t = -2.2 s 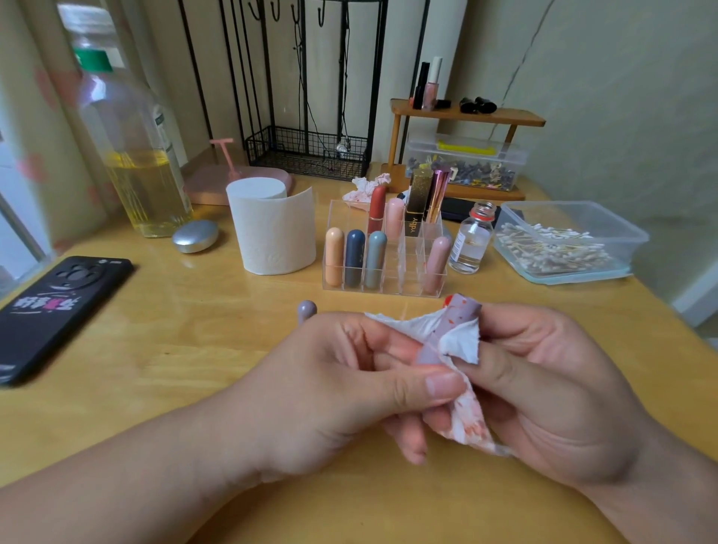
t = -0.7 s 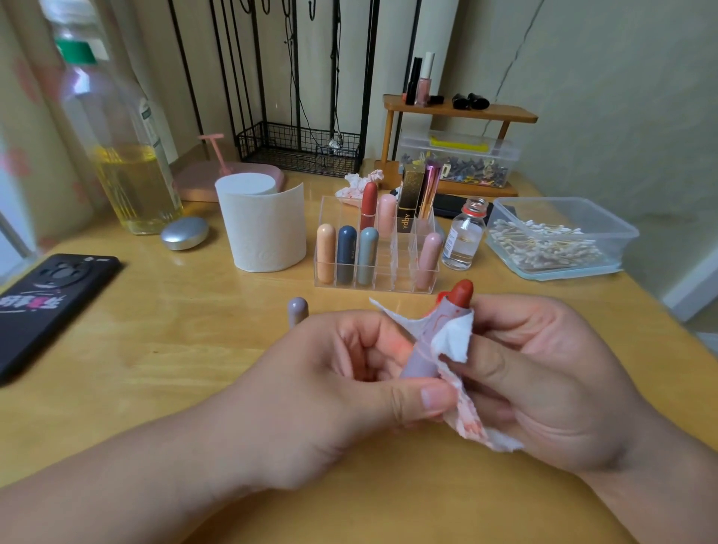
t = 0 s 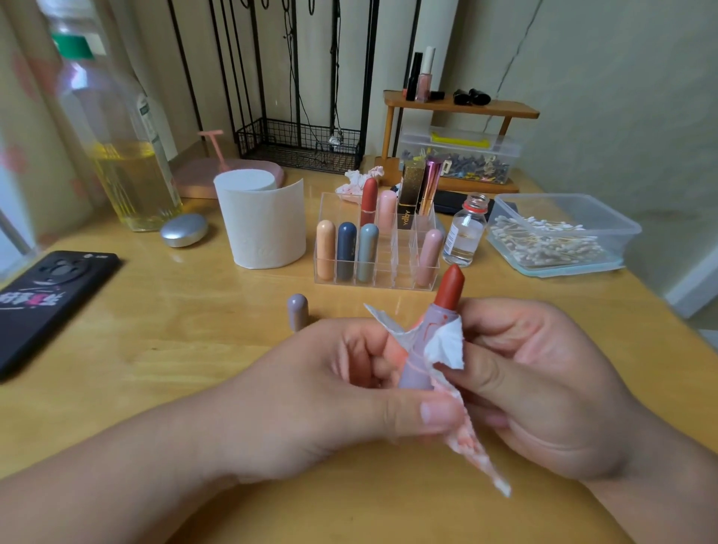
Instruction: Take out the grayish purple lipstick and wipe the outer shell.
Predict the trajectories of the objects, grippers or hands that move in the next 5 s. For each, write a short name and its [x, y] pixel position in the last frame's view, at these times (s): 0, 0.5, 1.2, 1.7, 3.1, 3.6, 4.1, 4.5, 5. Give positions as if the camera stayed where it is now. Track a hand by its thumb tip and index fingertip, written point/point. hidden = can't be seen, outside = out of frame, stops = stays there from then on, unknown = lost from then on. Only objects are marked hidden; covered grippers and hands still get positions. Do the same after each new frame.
grayish purple lipstick tube: [425, 353] [427, 341] [425, 349] [428, 344] [436, 349] [451, 355] [444, 347] [443, 346] [452, 340]
lipstick-stained white tissue: [447, 370] [450, 366] [449, 361] [454, 355] [471, 354] [487, 355] [478, 344] [471, 335] [480, 338]
left hand: [446, 403]/[431, 409] [456, 403]/[426, 383] [473, 414]/[434, 392] [460, 412]/[417, 390] [474, 416]/[451, 410] [466, 389]/[481, 418] [479, 393]/[473, 396] [472, 396]/[469, 405] [466, 385]/[469, 419]
right hand: [442, 351]/[409, 364] [446, 338]/[419, 356] [435, 345]/[397, 351] [455, 327]/[418, 359] [452, 309]/[384, 328] [473, 315]/[413, 321] [462, 309]/[397, 310] [464, 307]/[391, 304] [473, 302]/[398, 303]

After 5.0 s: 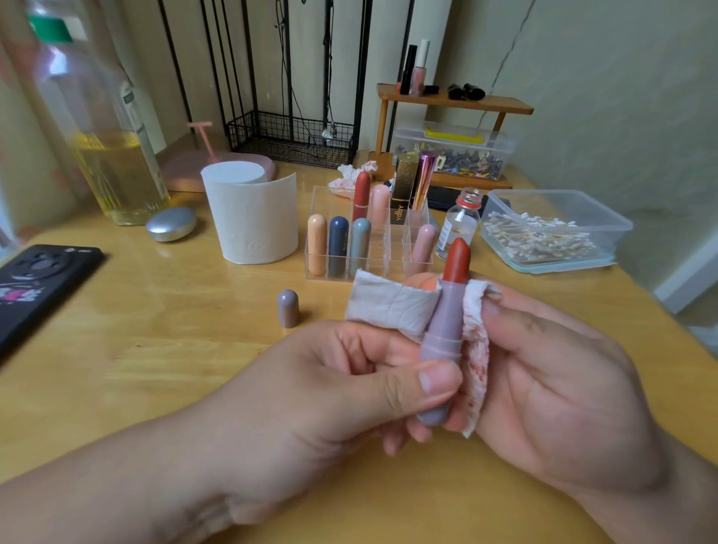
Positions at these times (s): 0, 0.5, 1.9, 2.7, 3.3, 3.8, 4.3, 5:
grayish purple lipstick tube: [444, 337] [437, 341] [413, 329] [409, 321] [416, 318] [411, 341] [416, 335] [416, 329]
lipstick-stained white tissue: [473, 334] [466, 335] [443, 348] [435, 350] [446, 349] [442, 360] [439, 354] [431, 347]
left hand: [459, 383]/[461, 417] [461, 393]/[470, 409] [427, 378]/[393, 345] [413, 372]/[395, 349] [411, 344]/[414, 370] [399, 300]/[429, 382] [394, 301]/[381, 410] [401, 316]/[397, 372]
right hand: [467, 297]/[389, 298] [466, 311]/[393, 298] [427, 325]/[416, 325] [437, 328]/[429, 324] [448, 321]/[447, 302] [432, 340]/[429, 316] [449, 344]/[437, 311] [428, 350]/[431, 330]

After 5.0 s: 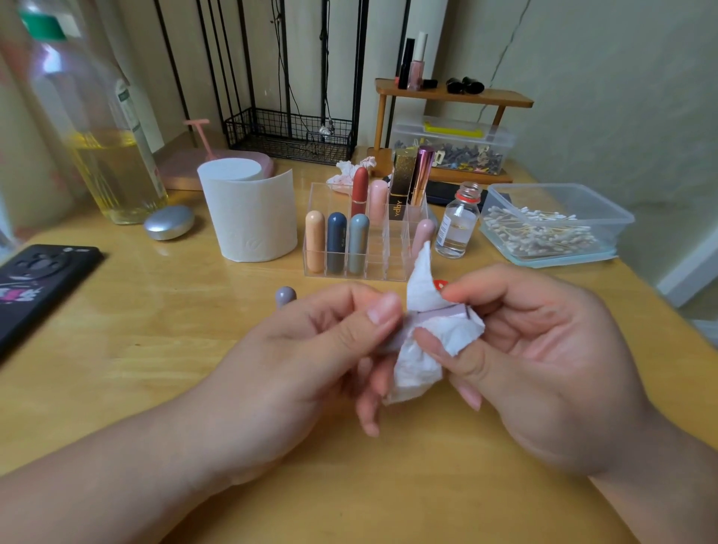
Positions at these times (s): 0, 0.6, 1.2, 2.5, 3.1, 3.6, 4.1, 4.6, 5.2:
grayish purple lipstick tube: [413, 324] [420, 320] [401, 307] [381, 321] [374, 309] [353, 271] [231, 254] [263, 277] [384, 273]
grayish purple lipstick cap: [285, 297] [285, 297] [285, 297] [285, 297] [285, 297] [305, 285] [323, 273] [339, 263] [429, 256]
lipstick-stained white tissue: [429, 342] [429, 335] [490, 262] [443, 393] [416, 389] [369, 365] [247, 323] [289, 360] [380, 345]
left hand: [398, 311]/[395, 368] [401, 324]/[398, 370] [397, 304]/[400, 352] [397, 336]/[402, 326] [393, 307]/[392, 310] [373, 270]/[372, 294] [251, 279]/[249, 271] [263, 298]/[272, 285] [377, 278]/[378, 297]
right hand: [425, 345]/[428, 325] [427, 344]/[436, 306] [526, 230]/[527, 240] [434, 332]/[428, 319] [425, 346]/[407, 308] [419, 311]/[414, 315] [284, 291]/[294, 263] [349, 260]/[354, 243] [445, 252]/[434, 244]

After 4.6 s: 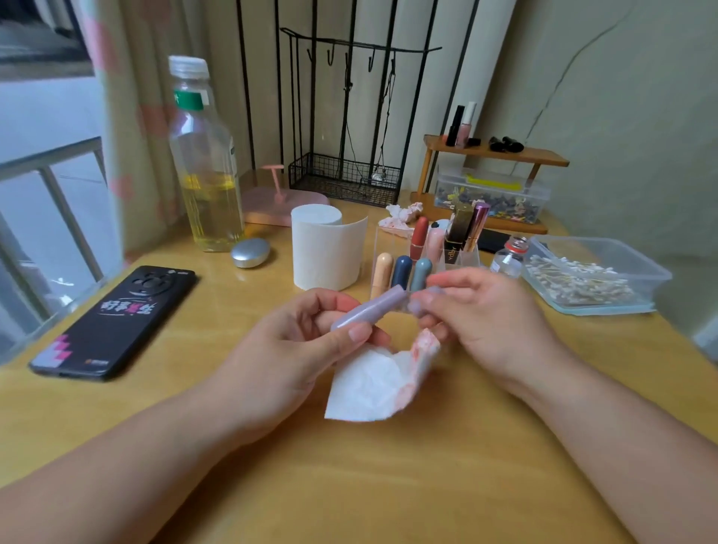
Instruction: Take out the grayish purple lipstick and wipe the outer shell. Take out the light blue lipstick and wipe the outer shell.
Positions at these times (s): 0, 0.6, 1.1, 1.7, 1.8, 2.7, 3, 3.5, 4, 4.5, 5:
grayish purple lipstick tube: [370, 311] [453, 315] [440, 351] [447, 363] [447, 363] [465, 272] [456, 295] stops
grayish purple lipstick cap: [422, 302] [507, 303] [480, 328] [483, 334] [481, 333] [478, 249] [465, 274] stops
lipstick-stained white tissue: [379, 381] [460, 375] [460, 394] [473, 409] [473, 409] [430, 388] [434, 391] [419, 400] [416, 424] [446, 451] [429, 462]
light blue lipstick tube: [417, 282] [417, 282] [417, 282] [417, 282] [417, 282] [417, 282] [417, 282] [417, 282] [425, 275] [432, 363] [438, 370]
light blue lipstick cap: [423, 267] [423, 267] [423, 267] [423, 267] [423, 267] [423, 267] [423, 267] [423, 267] [434, 252] [460, 332] [485, 348]
left hand: [364, 327]/[362, 316] [460, 318]/[455, 334] [461, 356]/[452, 361] [458, 362]/[458, 387] [460, 363]/[456, 385] [397, 355]/[421, 343] [418, 348]/[423, 343] [405, 368]/[417, 350] [390, 379]/[422, 365] [478, 402]/[448, 363] [472, 379]/[445, 390]
right hand: [422, 298]/[424, 284] [516, 300]/[501, 291] [485, 333]/[469, 309] [481, 329]/[473, 320] [479, 330]/[472, 318] [473, 253]/[478, 236] [466, 275]/[461, 264] [431, 264]/[430, 233] [430, 247]/[426, 237] [460, 332]/[457, 312] [469, 344]/[457, 350]

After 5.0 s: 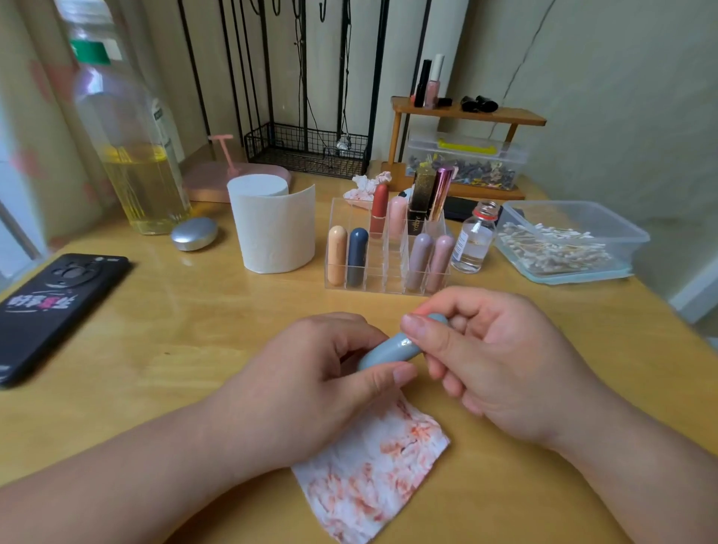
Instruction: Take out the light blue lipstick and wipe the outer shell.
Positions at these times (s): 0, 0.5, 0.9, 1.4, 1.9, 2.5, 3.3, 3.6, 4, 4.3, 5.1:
lipstick-stained white tissue: [370, 462] [392, 431] [405, 441] [407, 451] [393, 452] [413, 432] [415, 440] [407, 458] [358, 449] [365, 449] [453, 453]
light blue lipstick tube: [381, 357] [381, 320] [379, 327] [389, 336] [390, 340] [323, 298] stops
light blue lipstick cap: [424, 331] [484, 298] [437, 335] [361, 299] [361, 299] [361, 299] [361, 299] [361, 299] [352, 299] [381, 311] [418, 382]
left hand: [420, 365]/[393, 377] [400, 350]/[401, 334] [402, 346]/[391, 347] [407, 358]/[405, 356] [401, 376]/[428, 338] [351, 312]/[335, 312] [374, 366]/[307, 350] [408, 395]/[353, 402] [348, 387]/[345, 358] [354, 368]/[362, 338] [434, 413]/[439, 389]
right hand: [412, 326]/[405, 332] [499, 297]/[505, 293] [428, 345]/[435, 281] [421, 355]/[415, 300] [413, 372]/[400, 340] [421, 387]/[402, 354] [417, 395]/[400, 350] [420, 414]/[403, 370] [367, 311]/[339, 278] [376, 309]/[362, 288] [439, 318]/[404, 322]

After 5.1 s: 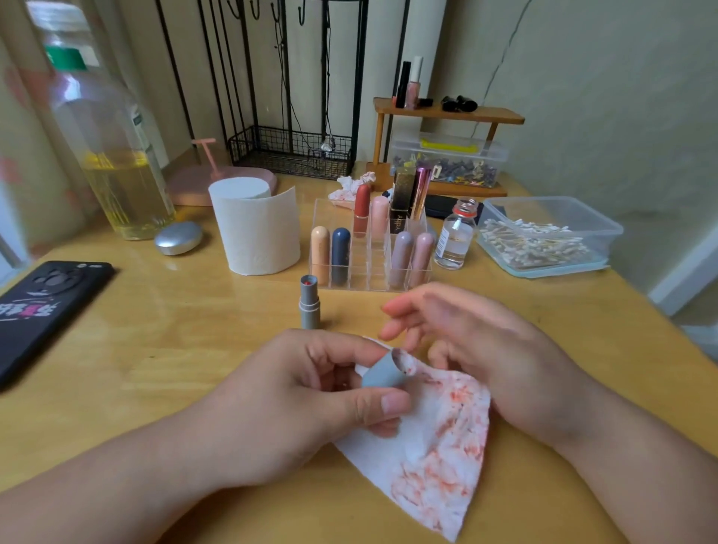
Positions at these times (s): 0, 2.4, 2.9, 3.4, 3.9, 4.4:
lipstick-stained white tissue: [429, 440] hidden [434, 342] [439, 378] [436, 322] [438, 373]
light blue lipstick cap: [387, 371] hidden [374, 350] [352, 348] [359, 331] [347, 341]

